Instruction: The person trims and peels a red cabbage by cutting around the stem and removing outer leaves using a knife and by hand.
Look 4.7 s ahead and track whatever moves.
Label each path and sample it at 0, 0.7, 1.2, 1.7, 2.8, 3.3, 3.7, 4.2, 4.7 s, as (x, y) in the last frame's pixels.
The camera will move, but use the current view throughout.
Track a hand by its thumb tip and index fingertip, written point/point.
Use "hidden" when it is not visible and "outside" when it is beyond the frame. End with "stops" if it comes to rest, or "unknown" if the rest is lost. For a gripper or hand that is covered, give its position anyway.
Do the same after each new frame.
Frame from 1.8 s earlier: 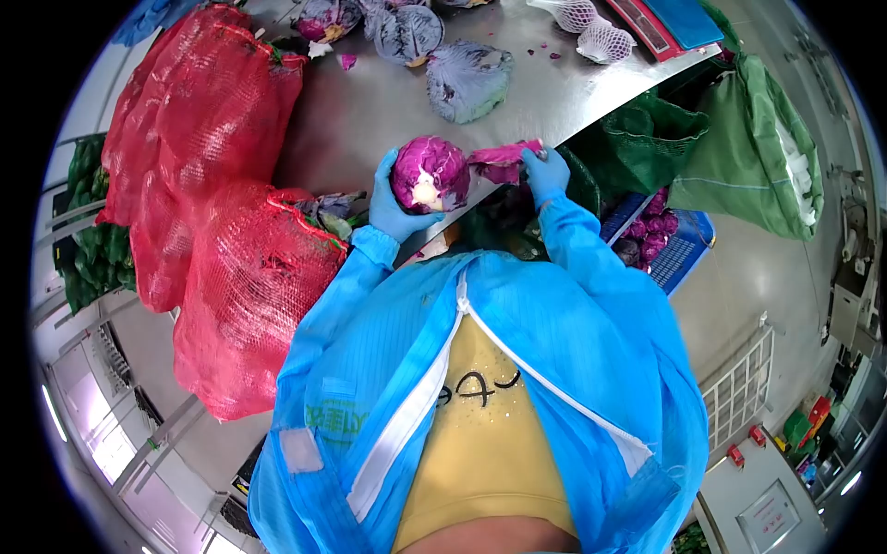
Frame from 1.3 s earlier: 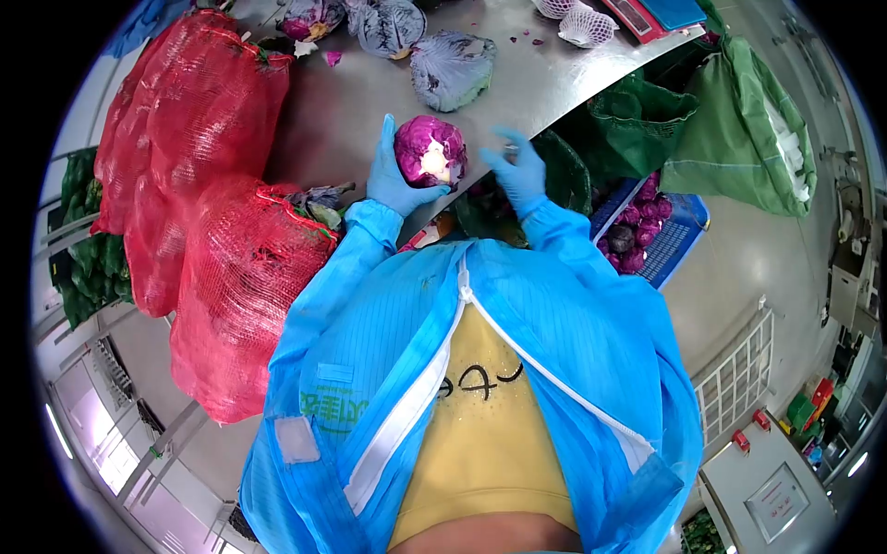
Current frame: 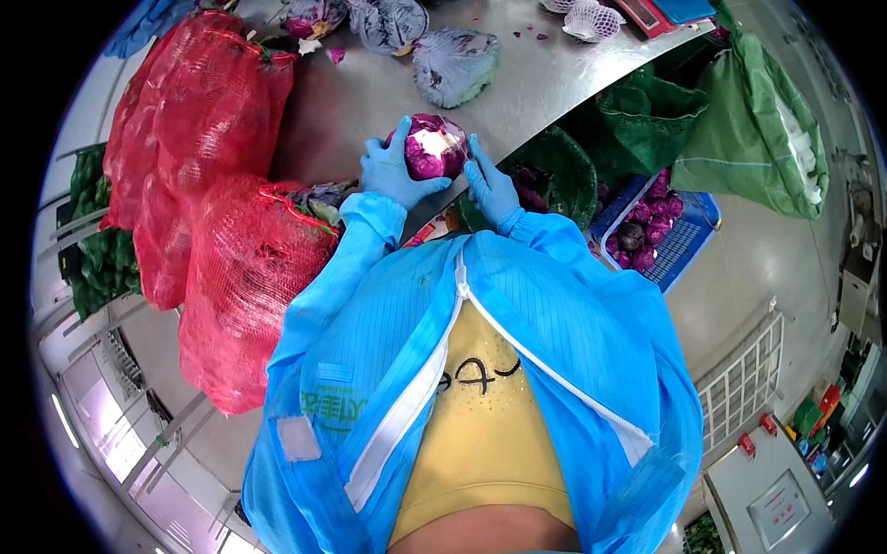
red cabbage head: (431, 148) (431, 147) (435, 150) (427, 160) (425, 161) (413, 153) stops
small metal knife: hidden hidden hidden (506, 137) (471, 111) (543, 154) (448, 139) (447, 134) (512, 133)
left hand: (444, 188)/(401, 124) (454, 176)/(407, 121) (456, 182)/(402, 126) (446, 193)/(392, 138) (447, 190)/(389, 140) (434, 180)/(374, 138) (433, 180)/(374, 136) (438, 178)/(382, 132) (434, 168)/(374, 128)
right hand: (464, 167)/(472, 141) (462, 153)/(471, 130) (463, 127)/(475, 127) (477, 142)/(503, 126) (451, 134)/(463, 141) (518, 176)/(524, 176) (439, 163)/(445, 138) (436, 163)/(449, 143) (496, 161)/(518, 145)

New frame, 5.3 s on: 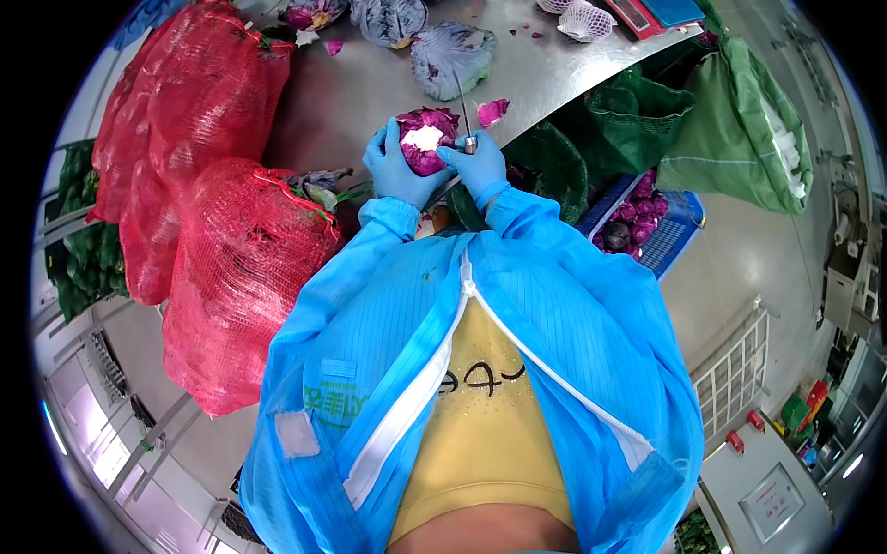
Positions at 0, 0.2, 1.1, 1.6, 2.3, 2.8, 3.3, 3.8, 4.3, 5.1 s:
red cabbage head: (425, 141) (426, 142) (426, 147) (424, 158) (425, 159) (420, 162) (423, 162) (417, 156) (402, 144) (431, 129)
small metal knife: (464, 118) (460, 116) (445, 106) (444, 76) (397, 132) (481, 92) (466, 117) (515, 133) (505, 138) (481, 122)
torn purple cabbage leaf: hidden hidden hidden hidden hidden hidden (460, 143) (487, 151) (489, 194) hidden
left hand: (448, 167)/(391, 121) (448, 170)/(392, 123) (442, 182)/(397, 122) (429, 196)/(402, 132) (432, 192)/(407, 128) (421, 202)/(392, 139) (423, 200)/(406, 132) (422, 179)/(377, 142) (401, 145)/(371, 153) (443, 161)/(400, 102)
right hand: (435, 154)/(461, 147) (432, 151)/(452, 151) (426, 132)/(439, 89) (447, 103)/(458, 97) (433, 136)/(425, 117) (484, 119)/(491, 109) (455, 125)/(466, 120) (506, 151)/(515, 146) (483, 139)/(498, 123) (465, 132)/(471, 114)

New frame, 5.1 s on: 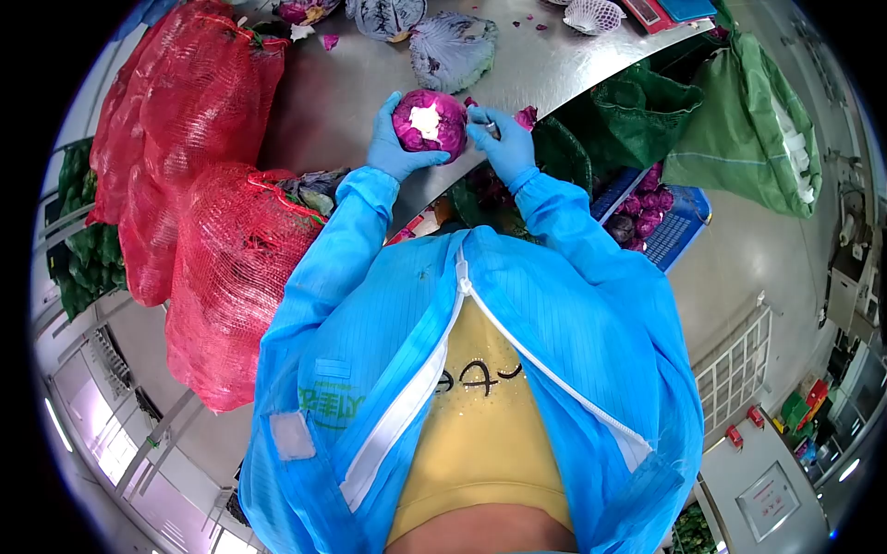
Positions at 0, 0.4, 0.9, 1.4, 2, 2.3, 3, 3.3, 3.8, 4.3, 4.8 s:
red cabbage head: (430, 126) (425, 117) (427, 115) (437, 109) (448, 114) (443, 112) (444, 114) (439, 113) (444, 111) (429, 113) (426, 114)
small metal knife: (482, 119) (459, 107) (442, 97) (435, 107) (478, 92) (439, 107) (455, 88) (460, 86) (433, 112) (523, 89) (487, 99)
left hand: (443, 160)/(398, 98) (436, 143)/(384, 99) (446, 138)/(392, 99) (460, 136)/(402, 93) (463, 141)/(409, 92) (457, 138)/(405, 89) (456, 139)/(405, 91) (451, 140)/(398, 94) (465, 138)/(417, 88) (442, 128)/(386, 98) (437, 128)/(383, 103)
right hand: (466, 130)/(471, 110) (438, 137)/(460, 98) (453, 125)/(459, 95) (463, 126)/(473, 100) (470, 119)/(478, 87) (468, 115)/(459, 89) (479, 105)/(486, 91) (453, 117)/(467, 87) (468, 114)/(469, 102) (508, 116)/(524, 112) (469, 107)/(478, 111)

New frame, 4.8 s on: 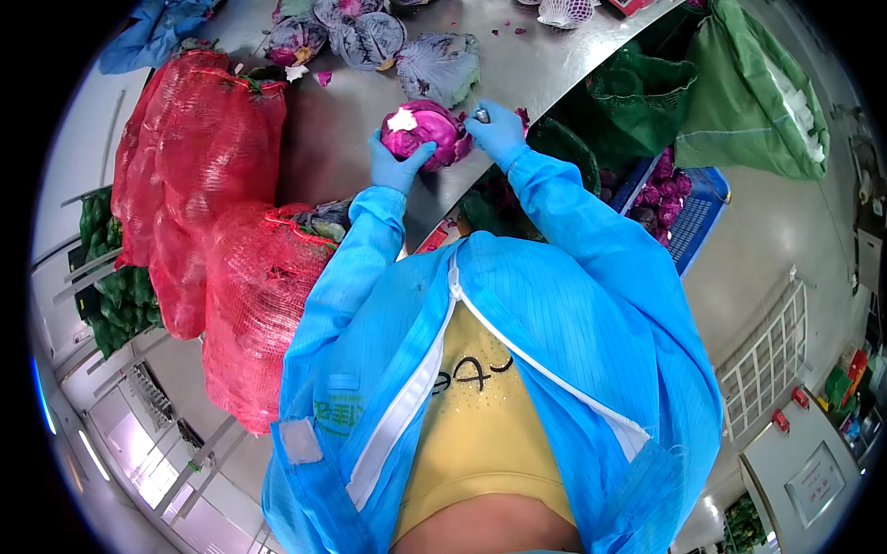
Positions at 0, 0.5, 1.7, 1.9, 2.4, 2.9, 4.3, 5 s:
red cabbage head: (421, 134) (431, 142) (449, 124) (451, 121) (452, 121) (451, 124) (431, 167) (421, 158)
small metal knife: (477, 111) (532, 116) hidden hidden hidden hidden (562, 108) (414, 156)
left hand: (433, 146)/(381, 130) (445, 169)/(391, 124) (470, 150)/(420, 103) (472, 151)/(418, 104) (474, 151)/(417, 103) (475, 150)/(416, 105) (454, 198)/(396, 157) (442, 188)/(383, 145)
right hand: (461, 122)/(471, 124) (522, 141)/(529, 130) (469, 120)/(469, 93) (471, 116)/(468, 93) (471, 113)/(469, 93) (473, 107)/(471, 97) (543, 130)/(553, 131) (438, 163)/(429, 147)

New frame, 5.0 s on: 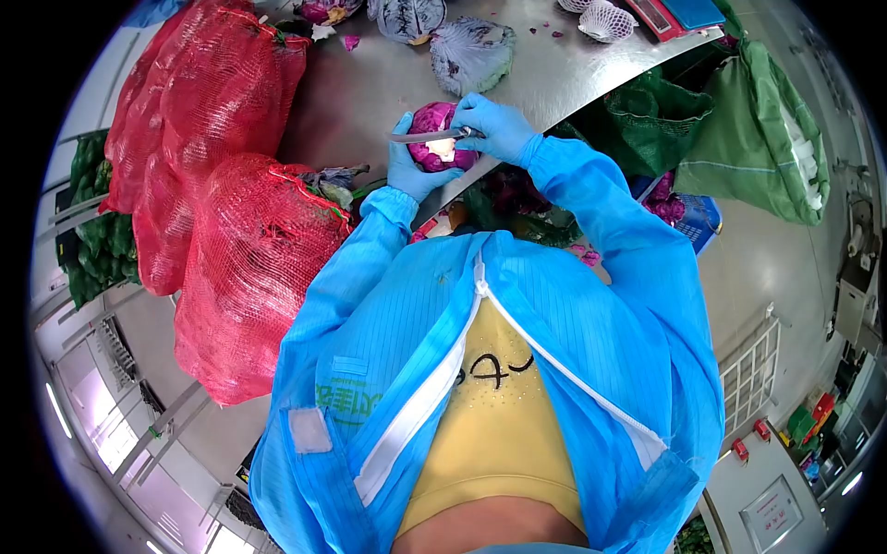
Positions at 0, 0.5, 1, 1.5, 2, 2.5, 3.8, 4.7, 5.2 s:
red cabbage head: (441, 138) (448, 131) (443, 132) (441, 130) (439, 127) (442, 130) (408, 133) (454, 158) (444, 160)
small metal knife: (437, 134) (539, 120) (453, 104) (456, 95) (445, 90) (445, 95) (465, 116) (554, 133) (488, 135)
purple cabbage leaf scrap: hidden hidden hidden hidden hidden hidden (492, 130) (532, 132) hidden
left hand: (456, 173)/(404, 119) (461, 164)/(415, 107) (456, 165)/(414, 105) (449, 162)/(412, 101) (447, 158)/(409, 103) (451, 161)/(416, 104) (427, 135)/(364, 142) (451, 180)/(427, 126) (461, 161)/(406, 141)
right hand: (460, 146)/(454, 129) (516, 128)/(526, 110) (468, 130)/(470, 111) (463, 131)/(468, 113) (462, 130)/(464, 106) (466, 131)/(471, 110) (444, 154)/(463, 118) (539, 138)/(555, 126) (476, 169)/(483, 141)

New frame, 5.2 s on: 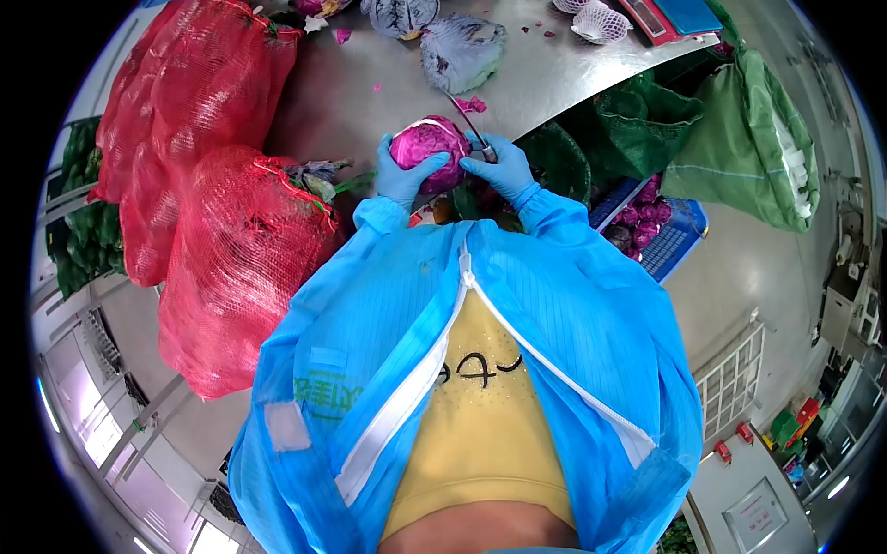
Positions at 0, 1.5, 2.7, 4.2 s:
small metal knife: (474, 132) (477, 150) (477, 126) (464, 130)
left hand: (445, 157)/(392, 136) (448, 152)/(395, 131) (444, 151)/(398, 127) (448, 184)/(400, 129)
right hand: (460, 165)/(469, 138) (465, 168)/(477, 154) (459, 148)/(470, 136) (459, 157)/(467, 140)

